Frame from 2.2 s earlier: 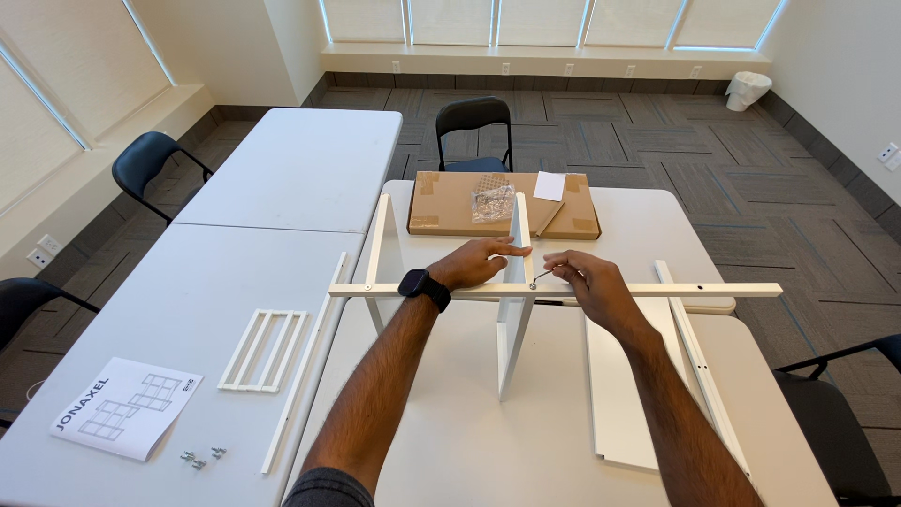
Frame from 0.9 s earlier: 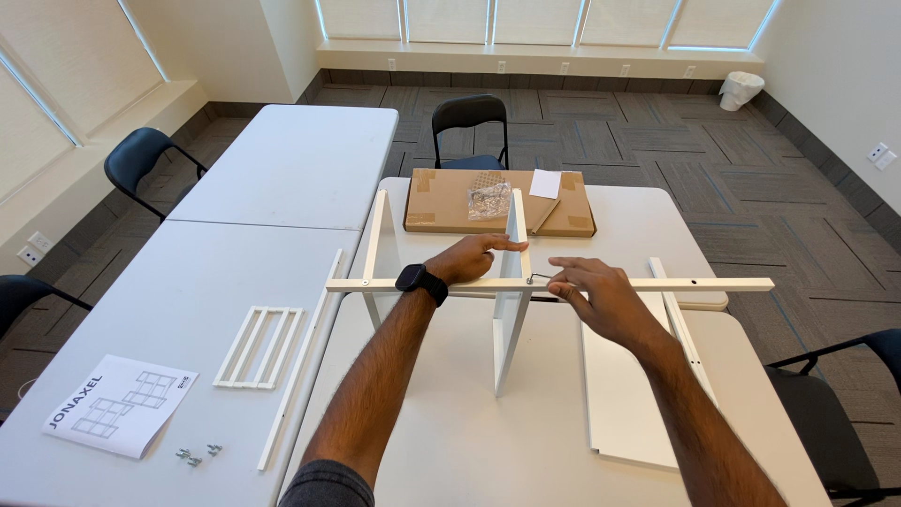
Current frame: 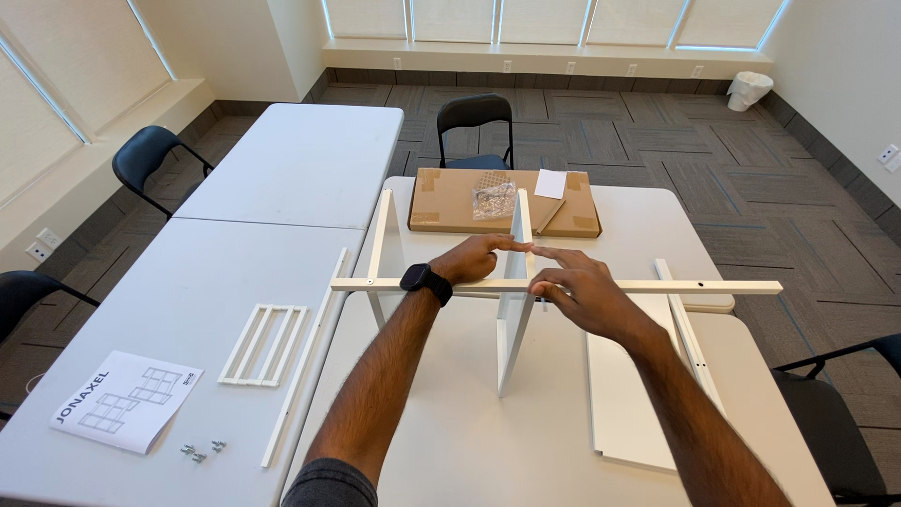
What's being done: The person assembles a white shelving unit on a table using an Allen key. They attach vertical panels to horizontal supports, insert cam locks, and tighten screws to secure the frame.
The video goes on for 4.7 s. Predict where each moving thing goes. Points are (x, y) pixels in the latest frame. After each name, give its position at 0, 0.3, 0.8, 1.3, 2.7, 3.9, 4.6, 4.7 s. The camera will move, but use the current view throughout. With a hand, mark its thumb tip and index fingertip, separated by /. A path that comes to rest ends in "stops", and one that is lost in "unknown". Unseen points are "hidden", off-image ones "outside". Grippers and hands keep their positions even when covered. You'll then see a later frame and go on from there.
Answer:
metal Allen key: (541, 292) (546, 274) (510, 278) (544, 274) (527, 257) (517, 279) (538, 295) (538, 296)
right hand: (530, 283)/(532, 292) (549, 270)/(554, 285) (514, 267)/(521, 278) (552, 268)/(555, 287) (524, 262)/(534, 272) (534, 281)/(532, 281) (538, 286)/(534, 284) (539, 286)/(534, 287)

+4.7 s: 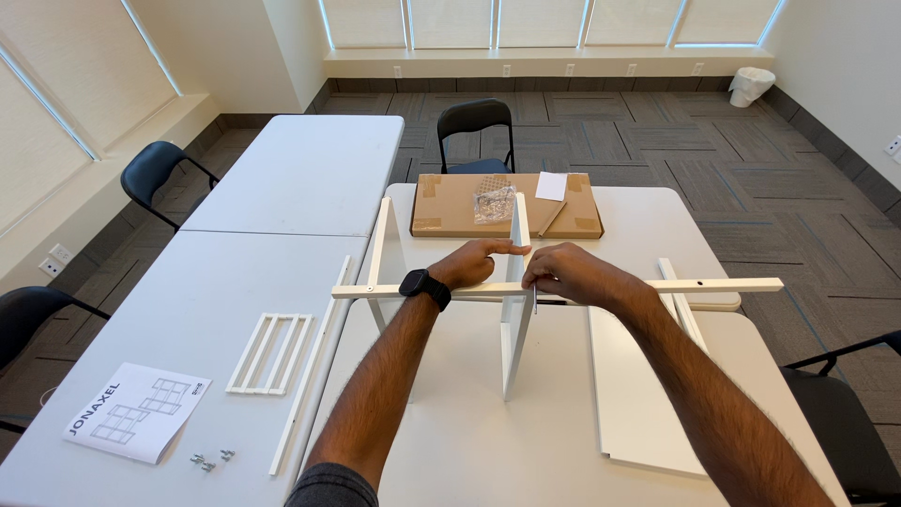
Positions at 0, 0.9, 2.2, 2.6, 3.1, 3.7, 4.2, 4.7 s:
metal Allen key: (535, 299) (534, 266) (541, 284) (552, 289) (550, 288) (568, 265) (550, 256) (573, 305)
right hand: (536, 289)/(531, 289) (542, 273)/(539, 273) (532, 286)/(534, 283) (533, 289)/(536, 283) (533, 288)/(535, 284) (577, 261)/(576, 264) (554, 256)/(557, 255) (576, 296)/(570, 288)

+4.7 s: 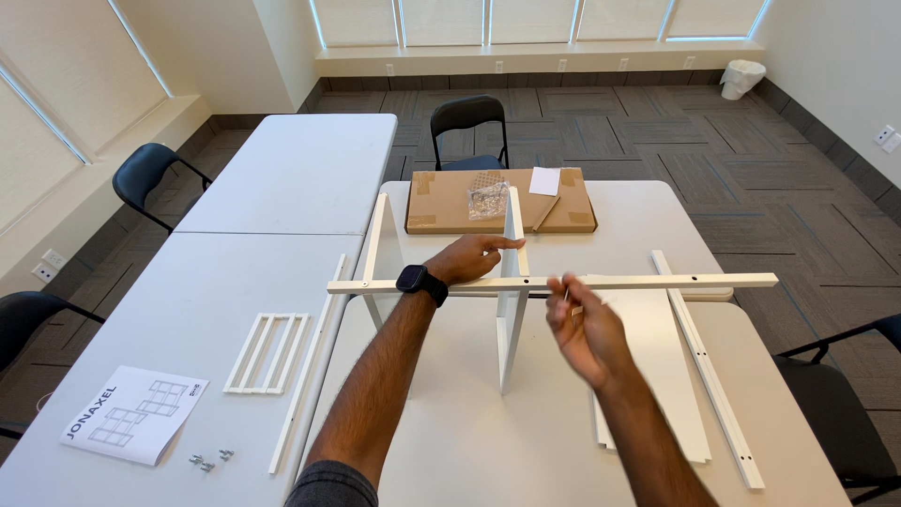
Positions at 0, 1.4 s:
white shelf panel: (512, 294) (540, 295)
left hand: (495, 254)/(521, 243) (527, 286)/(518, 281)
right hand: (570, 285)/(564, 277) (562, 294)/(573, 308)

